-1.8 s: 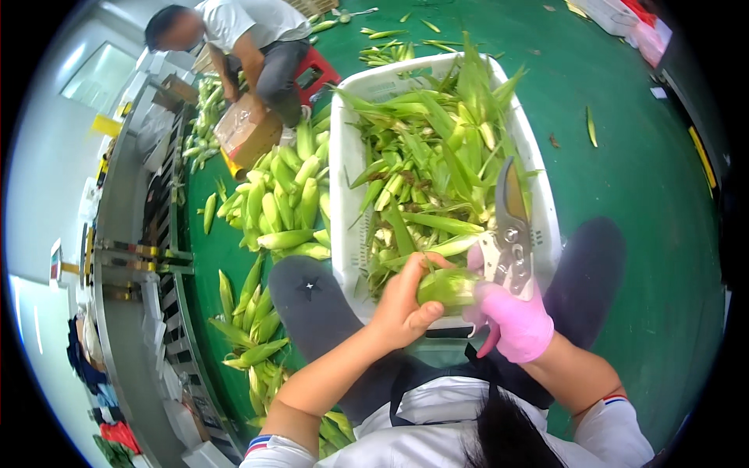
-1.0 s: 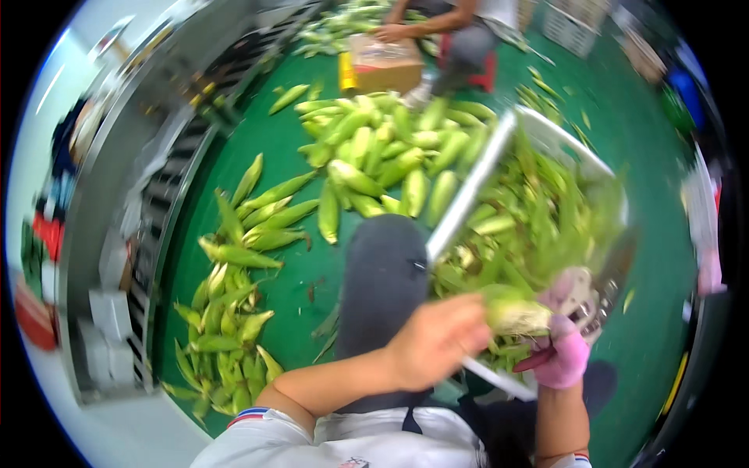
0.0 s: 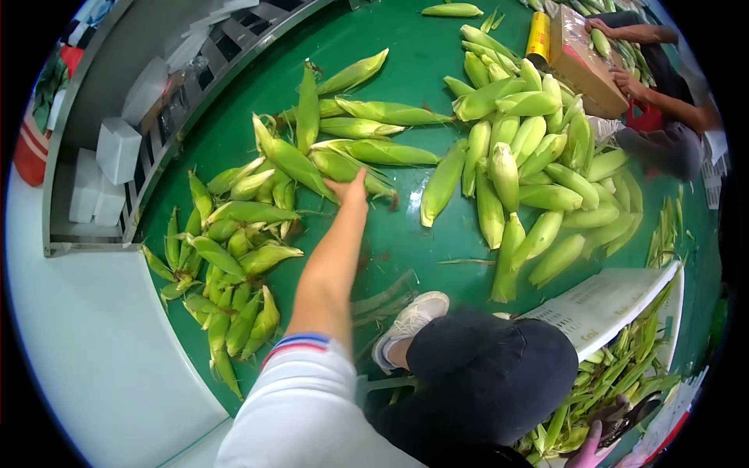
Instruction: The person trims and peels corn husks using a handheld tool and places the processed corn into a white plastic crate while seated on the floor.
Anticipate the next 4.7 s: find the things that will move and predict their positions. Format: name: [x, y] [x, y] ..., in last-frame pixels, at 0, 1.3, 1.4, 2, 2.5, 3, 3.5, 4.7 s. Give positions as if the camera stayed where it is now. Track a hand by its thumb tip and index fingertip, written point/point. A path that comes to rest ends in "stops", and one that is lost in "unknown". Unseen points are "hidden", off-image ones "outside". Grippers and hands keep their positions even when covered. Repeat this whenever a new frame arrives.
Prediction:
pruning shears with red handles: [626, 418] outside outside outside outside outside outside outside
ear of corn in green husk: [351, 172] outside outside outside outside outside outside outside
left hand: [362, 168]/[330, 178] outside outside outside/[542, 448] [486, 467]/outside outside/[495, 466] outside/[509, 451] outside/[526, 464]
right hand: [598, 420]/[621, 401] outside outside outside outside outside outside outside

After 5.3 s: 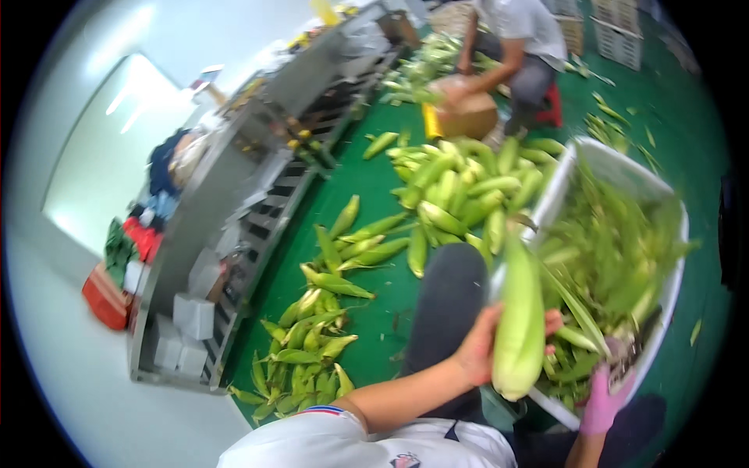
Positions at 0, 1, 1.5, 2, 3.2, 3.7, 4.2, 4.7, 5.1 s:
pruning shears with red handles: [620, 355] [628, 361] [620, 319] [615, 334] [625, 371] [613, 359] [593, 330] hidden hidden
ear of corn in green husk: [518, 322] [519, 326] [551, 339] [535, 317] [543, 368] [542, 369] [538, 298] [436, 176] [435, 179]
left hand: [498, 297]/[543, 303] [518, 302]/[539, 302] [556, 379]/[551, 315] [533, 323]/[545, 305] [535, 394]/[567, 351] [529, 395]/[561, 351] [538, 319]/[556, 278] [446, 190]/[437, 179] [355, 284]/[344, 303]
right hand: [603, 364]/[614, 343] [601, 368]/[616, 351] [588, 343]/[606, 316] [605, 347]/[624, 324] [597, 388]/[596, 375] [581, 385]/[591, 355] [548, 328]/[572, 289] [579, 352]/[594, 322] [553, 308]/[567, 274]

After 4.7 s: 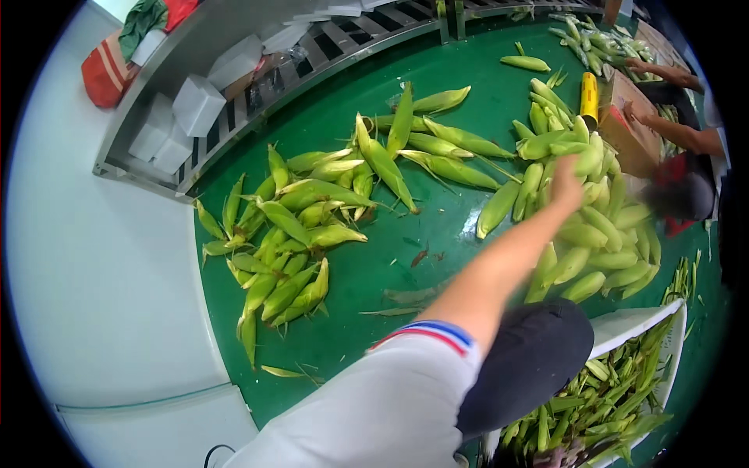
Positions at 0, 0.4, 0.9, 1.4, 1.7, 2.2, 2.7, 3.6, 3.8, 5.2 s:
pruning shears with red handles: hidden hidden hidden [575, 462] outside outside [608, 443] outside outside outside
ear of corn in green husk: [384, 166] [384, 153] [482, 218] outside outside outside hidden outside outside outside
left hand: [584, 189]/[585, 170] [407, 169]/[379, 179] [445, 233]/[471, 237] [531, 429]/[586, 380] outside/[523, 438] outside/[546, 443] outside/[566, 453] outside/[588, 428] [552, 462]/[559, 436] outside/[537, 456]
right hand: outside/[566, 460] [565, 423]/[594, 406] [532, 445]/[571, 428] outside/[601, 441] outside outside [601, 440]/[593, 437] outside outside outside

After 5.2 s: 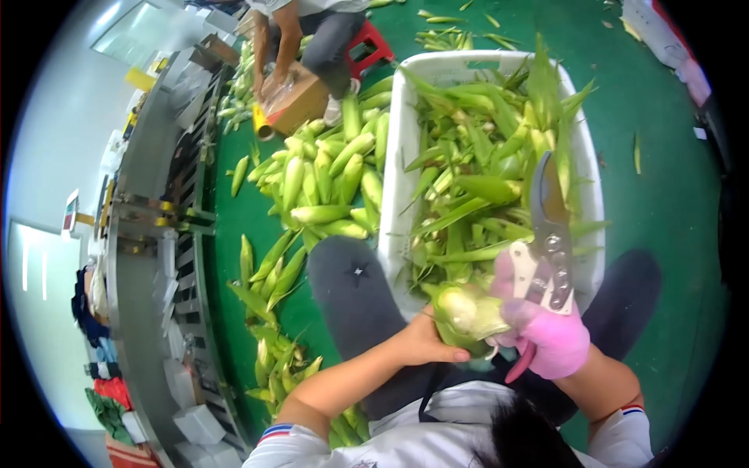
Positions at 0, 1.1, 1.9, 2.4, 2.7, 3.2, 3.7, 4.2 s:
pruning shears with red handles: [548, 257] [501, 138] [523, 230] [431, 303] [520, 330] [514, 341] [509, 303] [490, 294]
ear of corn in green husk: [288, 275] [288, 275] [319, 314] [338, 325] [444, 349] [403, 222] [488, 349] [399, 262]
left hand: [467, 359]/[470, 287] [359, 347]/[356, 344] [318, 305]/[315, 305] [373, 342]/[367, 291] [447, 350]/[458, 303] [360, 220]/[360, 168] [469, 381]/[460, 349] [326, 266]/[364, 239]
right hand: [506, 312]/[499, 264] [489, 144]/[493, 122] [511, 262]/[509, 239] [438, 350]/[422, 276] [512, 367]/[501, 316] [494, 387]/[493, 331] [510, 316]/[479, 290] [493, 326]/[466, 312]

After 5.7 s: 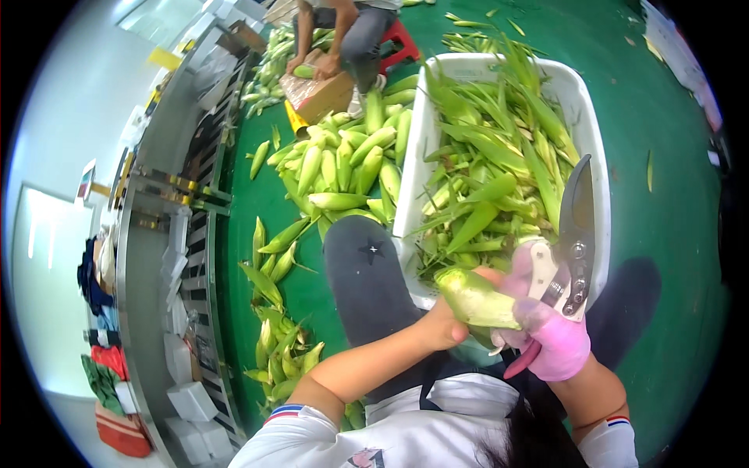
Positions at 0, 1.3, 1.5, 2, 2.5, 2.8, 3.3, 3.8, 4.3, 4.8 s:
pruning shears with red handles: [568, 260] [515, 154] [493, 258] [514, 303] [554, 287] [502, 275] [508, 234] [541, 244] [538, 277] [529, 231]
ear of corn in green husk: hidden [294, 346] [275, 317] [420, 351] [502, 324] [505, 328] [469, 212] [492, 247] [488, 259] [395, 213]
left hand: [457, 339]/[500, 279] [312, 343]/[302, 338] [274, 308]/[286, 296] [447, 294]/[473, 326] [511, 269]/[514, 300] [498, 372]/[533, 354] [454, 207]/[493, 200] [483, 292]/[474, 237] [446, 321]/[438, 260] [417, 263]/[396, 223]
right hand: [518, 306]/[513, 272] [483, 172]/[498, 141] [468, 281]/[480, 238] [500, 349]/[497, 274] [537, 312]/[528, 303] [497, 322]/[483, 296] [503, 267]/[509, 226] [548, 273]/[544, 211] [527, 301]/[515, 286] [549, 223]/[538, 222]

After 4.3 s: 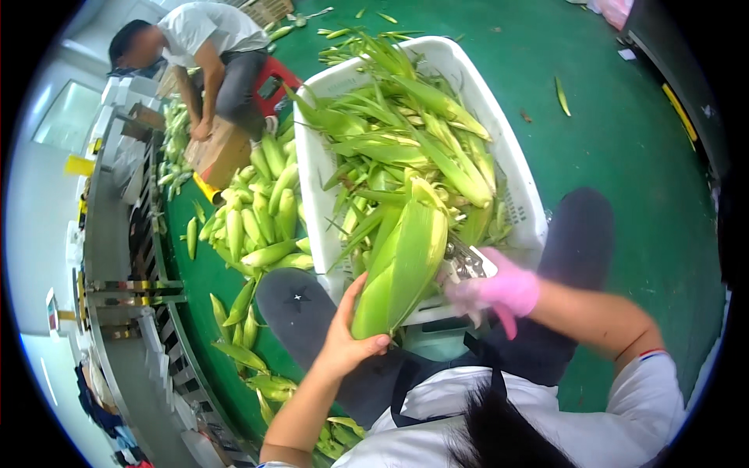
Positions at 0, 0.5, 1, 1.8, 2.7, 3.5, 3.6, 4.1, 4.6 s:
pruning shears with red handles: [463, 262] [442, 218] [471, 262] hidden [396, 309] [477, 257] [436, 265] [457, 234] [446, 271]
ear of corn in green husk: [401, 267] [303, 256] [242, 226] hidden hidden hidden hidden hidden hidden
ear of corn in green husk: hidden hidden hidden [279, 384] [331, 353] [427, 226] [388, 252] [401, 248] [398, 278]
left hand: [390, 338]/[365, 281] [337, 296]/[309, 263] [242, 208]/[249, 209] [292, 367]/[295, 370] [320, 375]/[358, 327] [389, 326]/[399, 270] [381, 299]/[404, 260] [403, 293]/[357, 257] [402, 336]/[373, 268]
right hand: [458, 292]/[445, 280] [459, 201]/[448, 205] [466, 281]/[465, 273] [439, 238]/[447, 230] [412, 363]/[373, 287] [443, 275]/[422, 262] [422, 308]/[425, 268] [465, 279]/[456, 211] [451, 314]/[433, 297]

